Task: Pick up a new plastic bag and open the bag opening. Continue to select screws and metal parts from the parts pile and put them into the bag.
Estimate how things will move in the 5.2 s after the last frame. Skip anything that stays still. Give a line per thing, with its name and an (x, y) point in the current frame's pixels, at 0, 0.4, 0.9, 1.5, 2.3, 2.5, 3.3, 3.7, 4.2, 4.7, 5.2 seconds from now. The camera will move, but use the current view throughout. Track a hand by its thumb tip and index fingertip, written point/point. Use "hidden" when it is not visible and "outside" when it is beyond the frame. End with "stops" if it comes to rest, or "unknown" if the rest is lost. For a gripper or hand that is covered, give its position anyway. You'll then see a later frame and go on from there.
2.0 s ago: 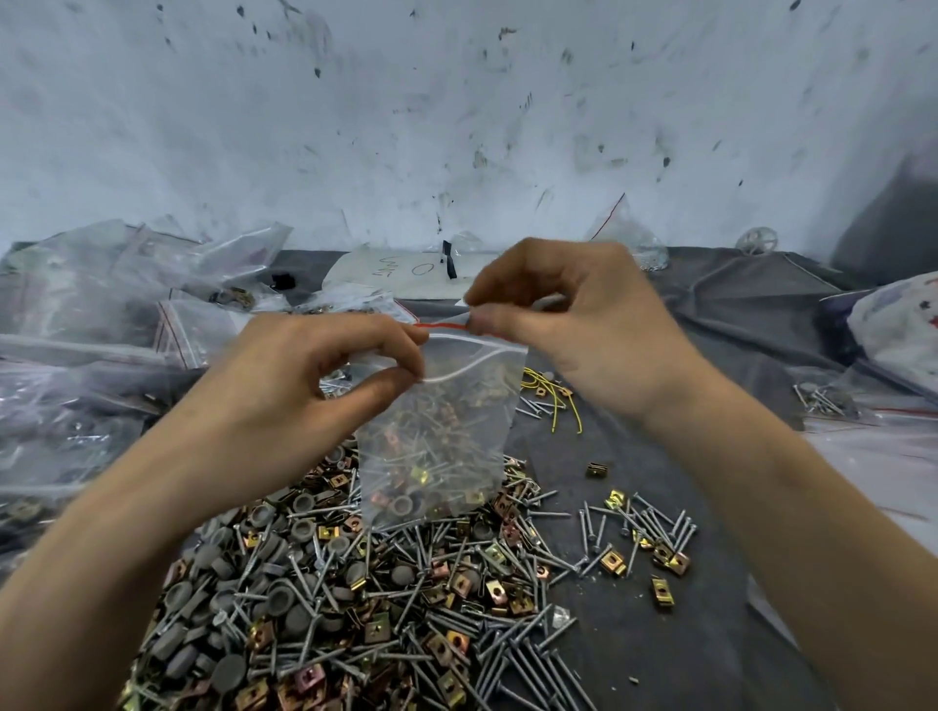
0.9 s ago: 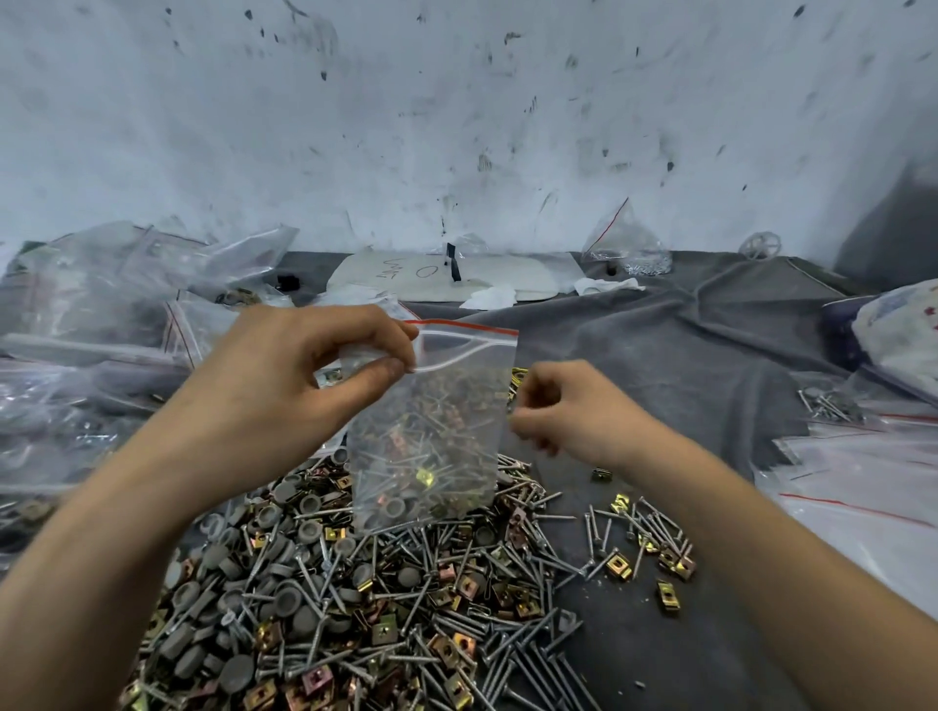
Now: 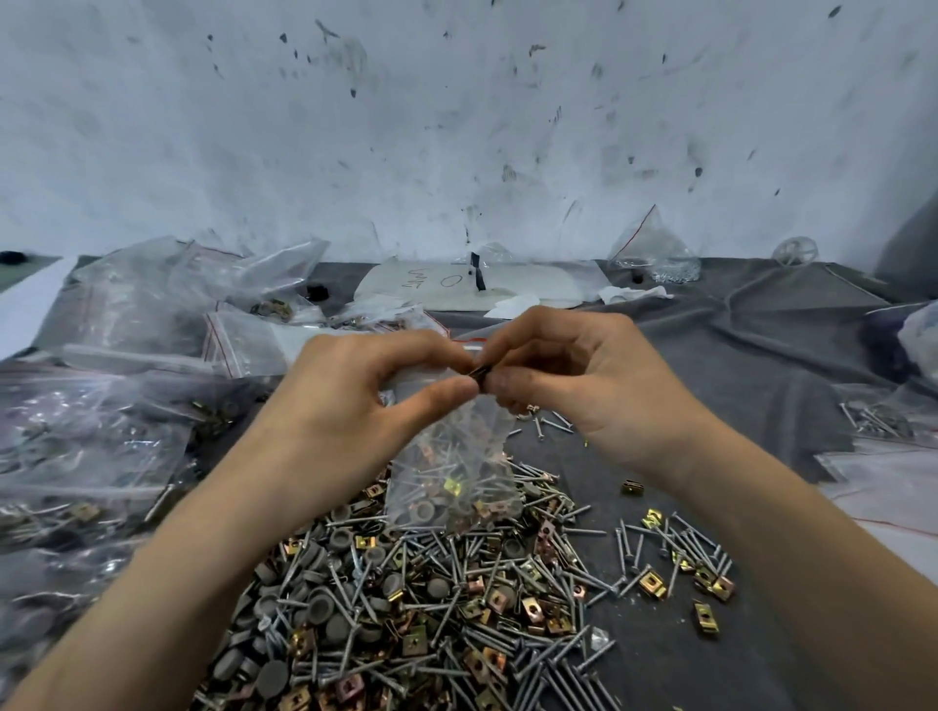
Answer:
clear zip bag of screws and metal parts: (451, 447) (455, 446) (459, 459) (463, 458) (463, 454) (461, 457) (459, 462) (473, 475) (504, 478) (502, 476) (495, 473)
brass-colored metal clip nut: (481, 375) (475, 379) (479, 392) (476, 391) (475, 383) (473, 398) (461, 384) (461, 382) (465, 378) (470, 373) (476, 368)
left hand: (482, 387)/(489, 367) (477, 393)/(483, 381) (482, 420)/(488, 401) (493, 411)/(486, 398) (479, 402)/(476, 397) (492, 381)/(478, 407) (466, 347)/(461, 385) (465, 340)/(452, 387) (463, 358)/(444, 391) (459, 349)/(442, 390) (467, 365)/(483, 391)
right hand: (481, 390)/(478, 371) (482, 387)/(473, 369) (479, 401)/(494, 376) (480, 403)/(494, 379) (464, 415)/(476, 374) (461, 427)/(473, 377) (440, 389)/(482, 389) (440, 396)/(476, 388) (448, 393)/(461, 384) (427, 393)/(465, 390) (464, 390)/(475, 378)

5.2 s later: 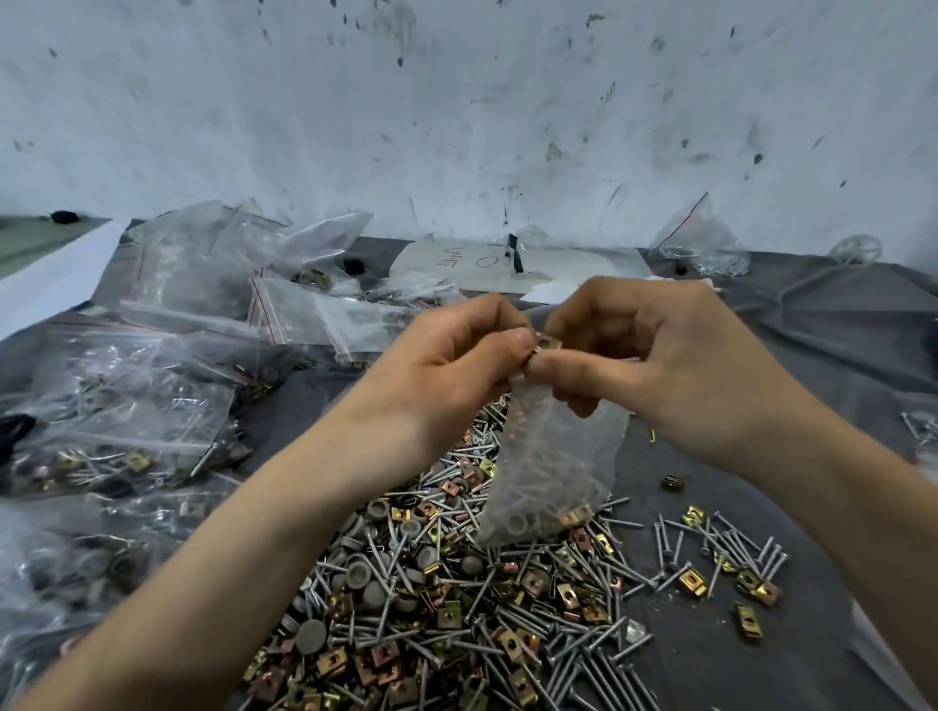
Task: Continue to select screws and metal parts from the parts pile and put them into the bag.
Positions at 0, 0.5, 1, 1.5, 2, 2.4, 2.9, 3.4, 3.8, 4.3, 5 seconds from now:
clear zip bag of screws and metal parts: (554, 454) (544, 451) (542, 457) (546, 467) (537, 465) (535, 468) (525, 468) (536, 468) (532, 459) (527, 461) (509, 449)
brass-colored metal clip nut: (541, 344) (537, 335) (542, 334) (540, 344) (533, 350) (532, 346) (529, 341) (535, 349) (552, 336) (537, 328) (530, 309)
left hand: (530, 342)/(547, 369) (539, 344)/(538, 353) (533, 329)/(542, 337) (533, 336)/(538, 344) (521, 337)/(522, 360) (536, 315)/(526, 380) (520, 310)/(527, 376) (528, 301)/(516, 384) (550, 343)/(543, 347) (544, 330)/(537, 340) (522, 302)/(506, 330)
right hand: (531, 366)/(537, 356) (521, 366)/(529, 344) (526, 358)/(539, 355) (543, 373)/(537, 368) (529, 368)/(514, 392) (513, 360)/(517, 397) (534, 361)/(546, 391) (542, 346)/(543, 400) (556, 339)/(569, 393) (544, 338)/(558, 392) (539, 314)/(546, 363)

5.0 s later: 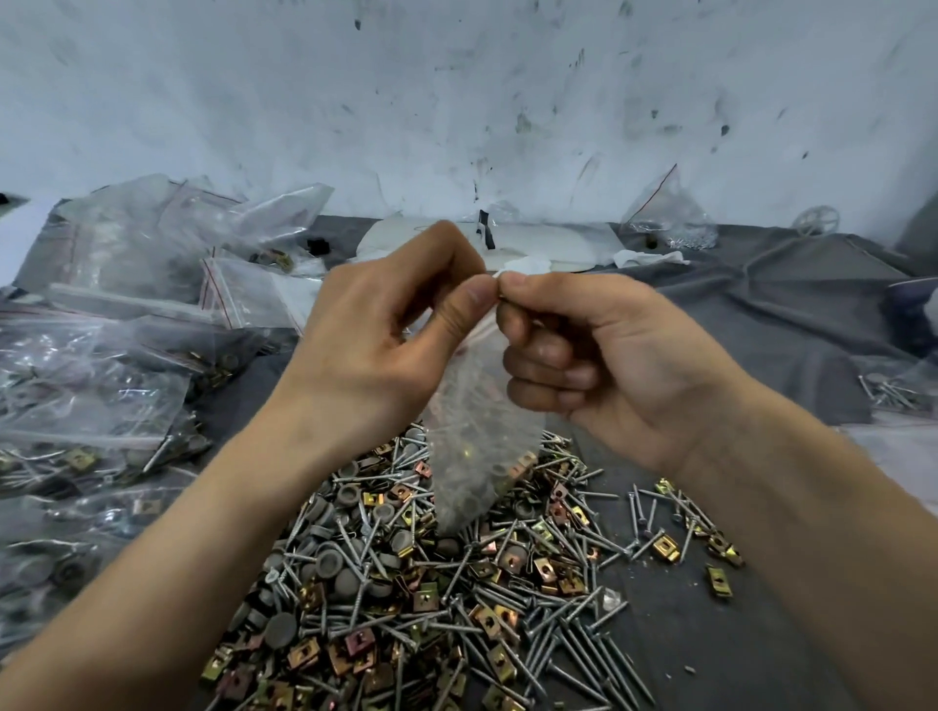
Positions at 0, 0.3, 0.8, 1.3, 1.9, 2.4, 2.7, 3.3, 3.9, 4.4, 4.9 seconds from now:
clear zip bag of screws and metal parts: (478, 425) (482, 432) (498, 440) (521, 468) (585, 583) stops
brass-colored metal clip nut: (497, 276) (504, 288) (517, 308) (529, 328) (530, 326) (526, 317) (551, 323) (545, 340) (523, 366) (533, 374) (565, 344)
brass-colored metal clip nut: hidden hidden hidden (511, 327) hidden hidden hidden hidden hidden hidden (557, 332)
left hand: (488, 269)/(473, 300) (492, 278)/(467, 310) (522, 330)/(505, 362) (531, 335)/(499, 367) (517, 301)/(508, 366) (518, 296)/(514, 365) (539, 310)/(515, 373) (541, 329)/(522, 400) (512, 323)/(497, 401) (521, 320)/(499, 409) (547, 327)/(577, 329)
right hand: (506, 280)/(514, 332) (487, 277)/(507, 330) (518, 350)/(519, 376) (532, 348)/(516, 362) (520, 330)/(553, 347) (517, 321)/(546, 335) (528, 339)/(537, 328) (525, 380)/(544, 375) (514, 374)/(540, 398) (513, 376)/(541, 419) (519, 368)/(554, 417)

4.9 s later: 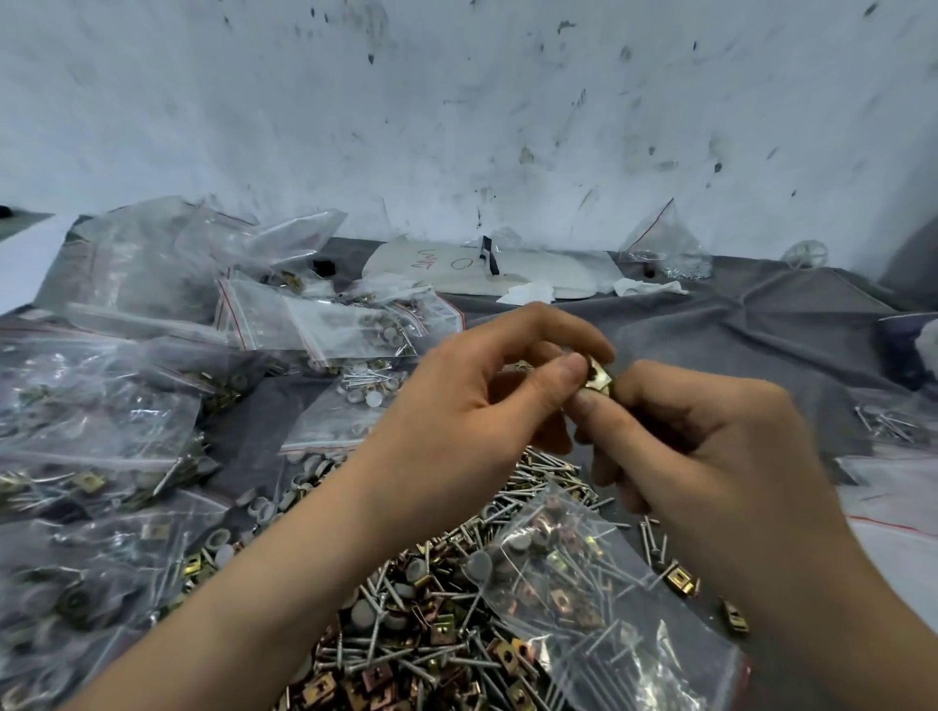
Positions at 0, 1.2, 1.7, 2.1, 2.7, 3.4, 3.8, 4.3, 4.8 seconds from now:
clear zip bag of screws and metal parts: (607, 613) (607, 613) (607, 613) (607, 613) (606, 605) (638, 583) (534, 466) (539, 419) (529, 398)
brass-colored metal clip nut: (598, 380) (589, 406) (679, 428) (619, 460) (696, 446) (661, 433) (583, 390) hidden hidden
brass-colored metal clip nut: (591, 368) (577, 398) (547, 371) hidden hidden hidden hidden hidden hidden
left hand: (581, 363)/(608, 364) (572, 369)/(586, 413) (551, 358)/(552, 402) (609, 463)/(614, 459) outside (654, 560)/(637, 583) (558, 406)/(542, 421) (540, 345)/(539, 361) (513, 314)/(522, 324)
right hand: (555, 402)/(586, 450) (570, 467)/(564, 468) (681, 441)/(657, 471) (613, 431)/(599, 474) (689, 442)/(701, 462) (664, 439)/(662, 449) (573, 384)/(592, 397) (638, 304)/(603, 332) (616, 238)/(623, 248)

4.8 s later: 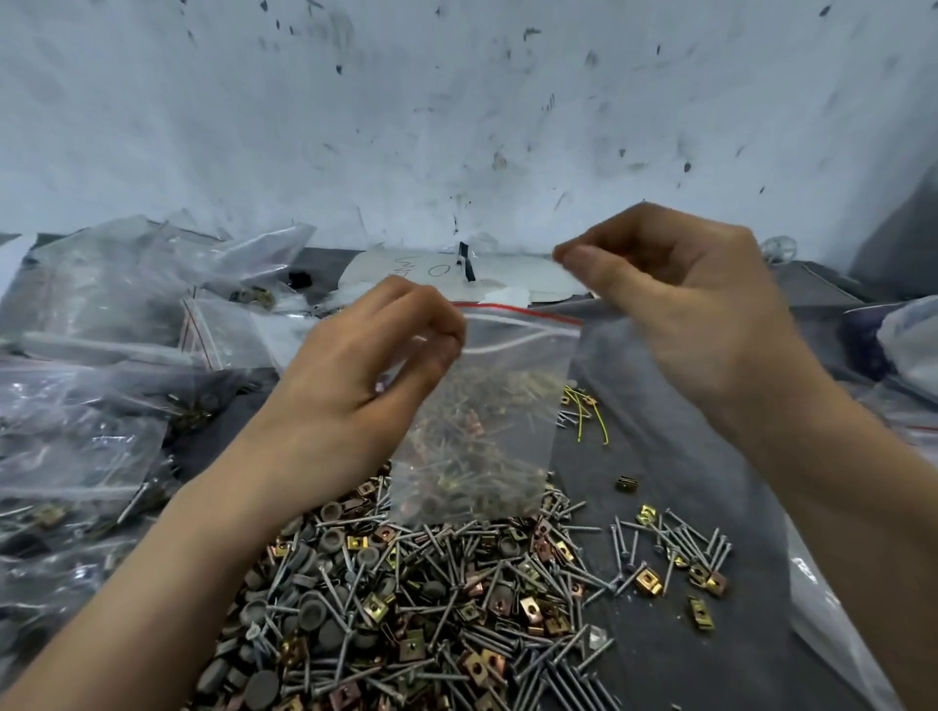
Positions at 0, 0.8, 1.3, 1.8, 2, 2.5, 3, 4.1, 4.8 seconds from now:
clear zip bag of screws and metal parts: (481, 413) (390, 363) (423, 381) (419, 379) (422, 381) (407, 375) (405, 372) (404, 366) (401, 360)
left hand: (458, 333)/(470, 341) (333, 275)/(342, 286) (376, 284)/(389, 294) (349, 269)/(361, 282) (352, 270)/(365, 284) (327, 264)/(341, 280) (317, 264)/(334, 276) (322, 263)/(334, 272) (316, 248)/(329, 260)
right hand: (558, 254)/(565, 264) (455, 490)/(444, 480) (430, 495)/(425, 441) (438, 478)/(421, 472) (446, 454)/(430, 466) (473, 453)/(408, 451) (450, 482)/(419, 459) (461, 490)/(447, 443) (464, 471)/(448, 446)

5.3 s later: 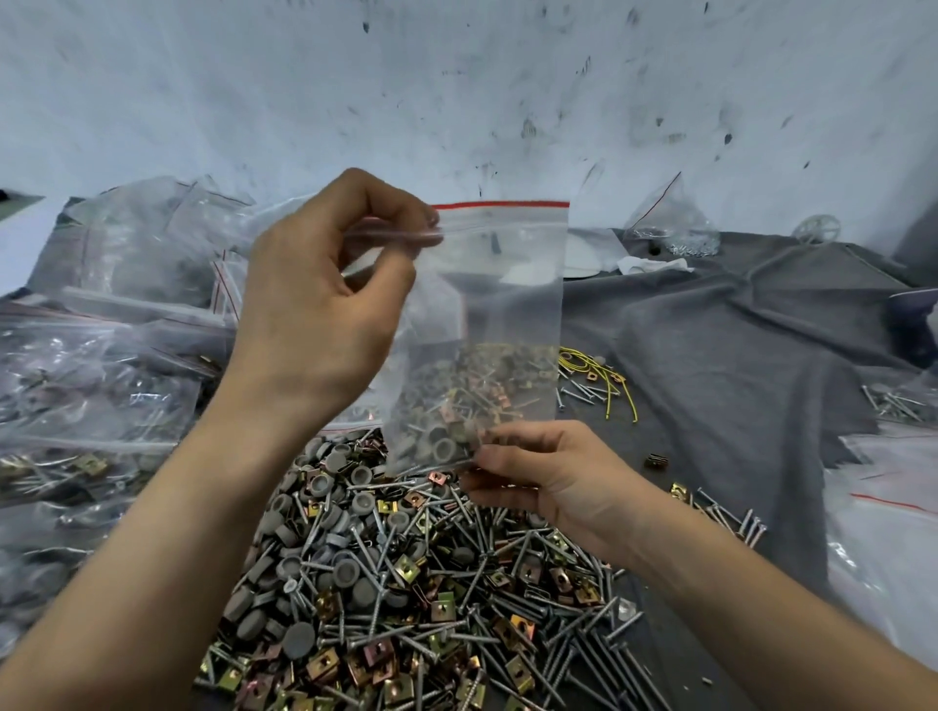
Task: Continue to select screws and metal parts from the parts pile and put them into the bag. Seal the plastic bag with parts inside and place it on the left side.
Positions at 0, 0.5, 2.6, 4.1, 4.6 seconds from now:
clear zip bag of screws and metal parts: (478, 334) (454, 349) (292, 320) (475, 380) (429, 368)
left hand: (415, 235)/(433, 229) (379, 231)/(393, 220) (161, 195)/(176, 186) (466, 330)/(476, 331) (388, 280)/(401, 284)
right hand: (478, 465)/(455, 453) (477, 446)/(448, 455) (443, 486)/(426, 453) (496, 300)/(485, 253) (531, 478)/(527, 469)

